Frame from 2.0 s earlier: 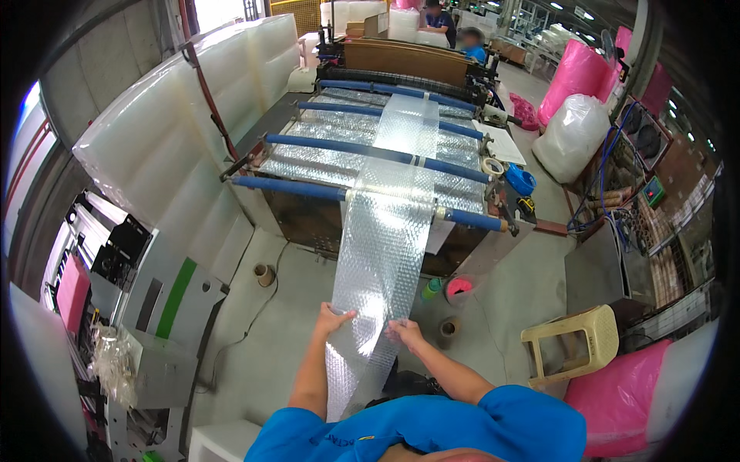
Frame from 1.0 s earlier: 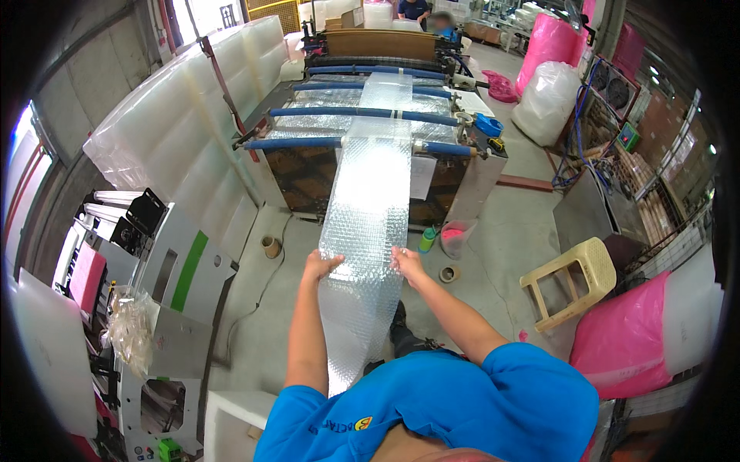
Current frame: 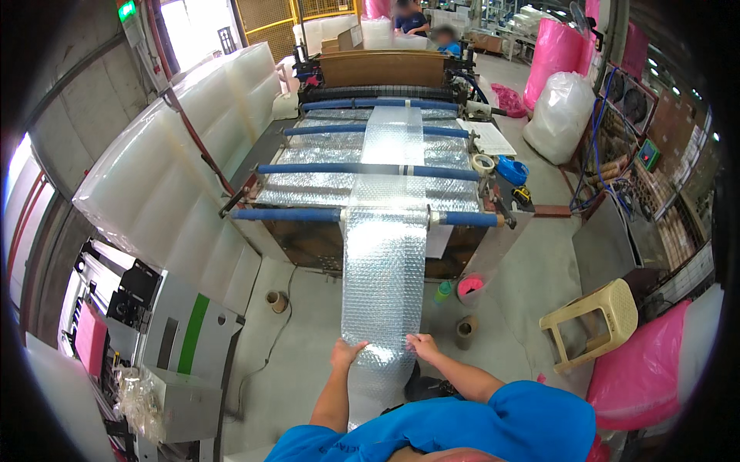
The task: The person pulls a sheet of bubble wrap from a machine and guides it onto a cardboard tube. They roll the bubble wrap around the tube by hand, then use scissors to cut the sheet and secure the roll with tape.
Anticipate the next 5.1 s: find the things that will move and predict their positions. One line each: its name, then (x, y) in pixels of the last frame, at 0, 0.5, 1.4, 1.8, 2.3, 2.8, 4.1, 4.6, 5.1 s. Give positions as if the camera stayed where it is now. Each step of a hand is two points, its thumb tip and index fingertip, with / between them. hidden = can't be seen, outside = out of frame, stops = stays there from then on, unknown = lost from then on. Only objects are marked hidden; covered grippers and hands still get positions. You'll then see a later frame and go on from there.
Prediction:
long clear bubble wrap sheet: (384, 277) (386, 249) (376, 303) (377, 315) (379, 303) (382, 290) (367, 249) (365, 273) (382, 305)
left hand: (368, 344)/(346, 343) (367, 281)/(347, 278) (336, 360)/(324, 359) (345, 366)/(325, 357) (353, 367)/(334, 359) (362, 370)/(345, 365) (362, 329)/(352, 327) (353, 364)/(338, 360) (346, 378)/(325, 368)
right hand: (408, 336)/(407, 342) (414, 274)/(411, 282) (403, 353)/(403, 360) (403, 348)/(400, 350) (403, 351)/(402, 357) (404, 360)/(404, 364) (385, 293)/(385, 297) (381, 346)/(383, 348) (403, 374)/(405, 377)

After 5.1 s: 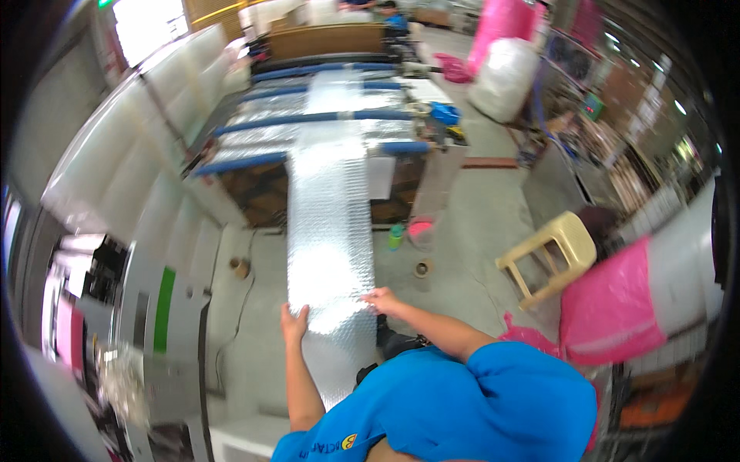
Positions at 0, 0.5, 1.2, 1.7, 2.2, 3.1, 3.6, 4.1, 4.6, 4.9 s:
long clear bubble wrap sheet: (331, 231) (329, 232) (335, 210) (331, 200) (330, 216) (328, 228) (329, 222) (328, 206) (325, 197) (327, 206)
left hand: (307, 308)/(287, 304) (312, 310)/(300, 311) (319, 255)/(301, 258) (318, 248)/(308, 248) (321, 287)/(301, 287) (303, 289)/(291, 291) (312, 303)/(304, 311) (310, 253)/(305, 262) (310, 240)/(297, 252) (313, 264)/(300, 280)
right hand: (361, 297)/(364, 302) (361, 300)/(365, 307) (361, 250)/(364, 255) (358, 224)/(359, 230) (356, 264)/(356, 267) (359, 284)/(360, 291) (361, 303)/(363, 307) (358, 254)/(359, 257) (356, 225)/(353, 229) (354, 257)/(352, 259)

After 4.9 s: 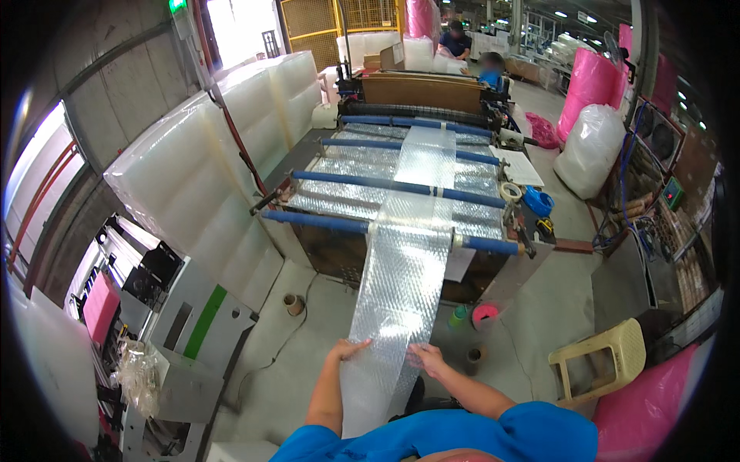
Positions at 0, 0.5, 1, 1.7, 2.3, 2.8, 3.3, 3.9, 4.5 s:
long clear bubble wrap sheet: (400, 286) (393, 318) (387, 332) (401, 305) (404, 286) (404, 290) (395, 316) (387, 329) (399, 309)
left hand: (369, 343)/(352, 350) (351, 391)/(332, 388) (337, 393)/(326, 387) (356, 394)/(342, 391) (371, 335)/(357, 334) (369, 352)/(358, 349) (362, 377)/(343, 369) (343, 383)/(334, 377) (356, 385)/(347, 382)
right hand: (413, 347)/(410, 347) (402, 391)/(400, 392) (402, 401)/(399, 403) (404, 405)/(405, 407) (420, 342)/(418, 346) (421, 347)/(418, 349) (408, 387)/(408, 391) stops

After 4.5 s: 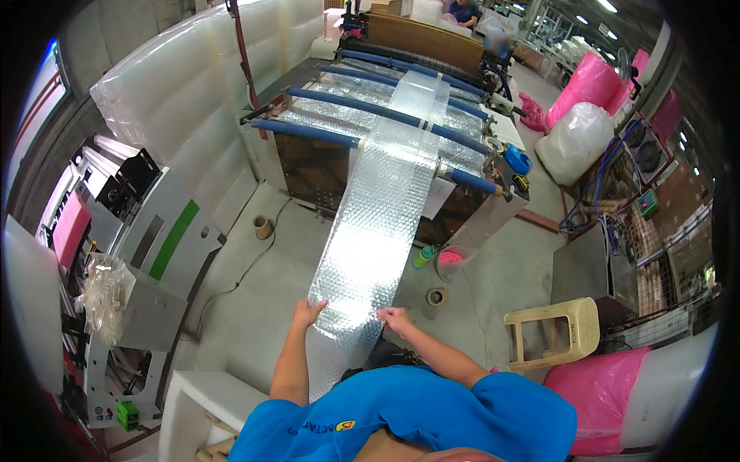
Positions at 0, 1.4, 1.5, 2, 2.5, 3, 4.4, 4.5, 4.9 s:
long clear bubble wrap sheet: (375, 229) (375, 224) (375, 230) (368, 241) (370, 233) (378, 219) (372, 215) (371, 223) (363, 199)
left hand: (326, 303)/(315, 301) (329, 305)/(311, 305) (325, 301)/(305, 296) (317, 297)/(302, 291) (321, 301)/(309, 298) (328, 306)/(312, 307) (337, 244)/(321, 237) (335, 243)/(321, 237) (326, 244)/(319, 245)
right hand: (378, 311)/(377, 315) (379, 294)/(378, 297) (374, 307)/(373, 310) (379, 307)/(376, 311) (377, 311)/(375, 315) (374, 319)/(374, 323) (372, 296)/(372, 296) (371, 312)/(371, 311) (450, 346)/(452, 348)

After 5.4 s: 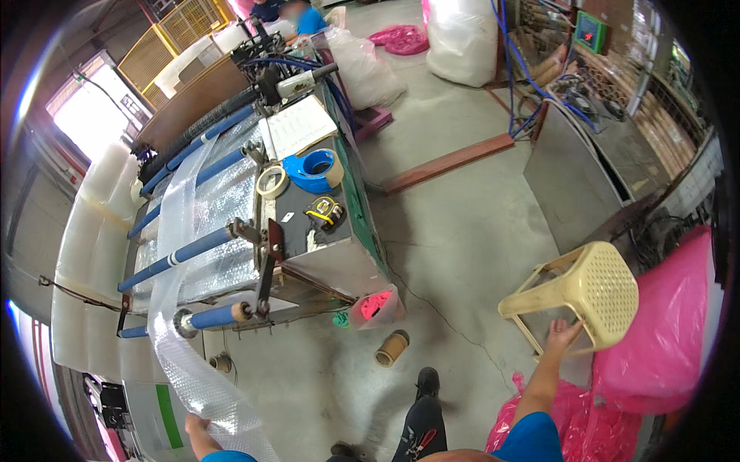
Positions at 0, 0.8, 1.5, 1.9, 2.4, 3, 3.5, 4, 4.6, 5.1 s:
long clear bubble wrap sheet: (191, 375) (218, 356) (211, 371) (212, 361) (204, 370) (206, 356) (215, 354) (209, 347) (189, 360) (171, 384)
beige plastic stool: (578, 299) (501, 369) (412, 457) (279, 444) stops
left hand: (204, 408)/(195, 412) (225, 408)/(226, 411) (186, 365)/(191, 358) (202, 372)/(201, 369) (190, 377)/(192, 374) (193, 381)/(198, 381) (202, 379)/(211, 379) (191, 360)/(200, 361) (164, 350)/(161, 352) (155, 399)/(158, 401)
right hand: (584, 322)/(572, 319) (523, 391)/(507, 389) outside (344, 433)/(360, 420) (231, 406)/(244, 388) (243, 398)/(249, 399) (251, 392)/(253, 393) (239, 367)/(243, 369) (213, 371)/(220, 372) (192, 415)/(203, 420)

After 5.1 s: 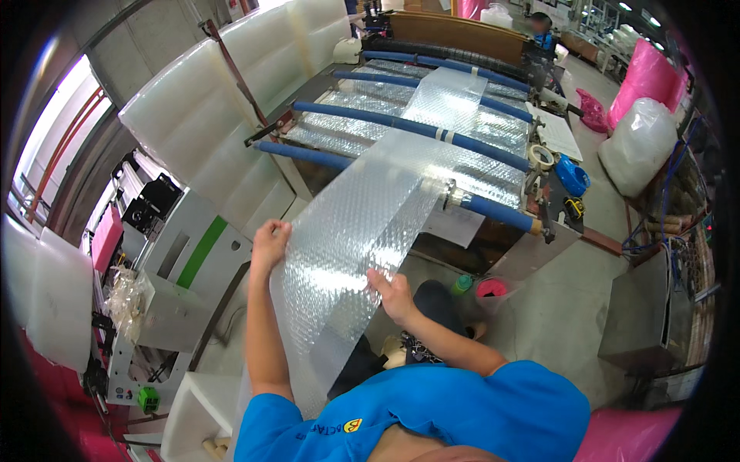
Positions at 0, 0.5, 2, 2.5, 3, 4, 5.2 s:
long clear bubble wrap sheet: (353, 231) (373, 242) (377, 243) (378, 240) (381, 243) (390, 232) (390, 234)
left hand: (290, 230)/(285, 234) (312, 253)/(314, 268) outside unknown
right hand: (369, 279)/(367, 291) (387, 293)/(385, 306) (418, 245)/(417, 254) (415, 228)/(416, 233) (400, 271)/(399, 273) (405, 280)/(404, 287) (430, 222)/(426, 229)

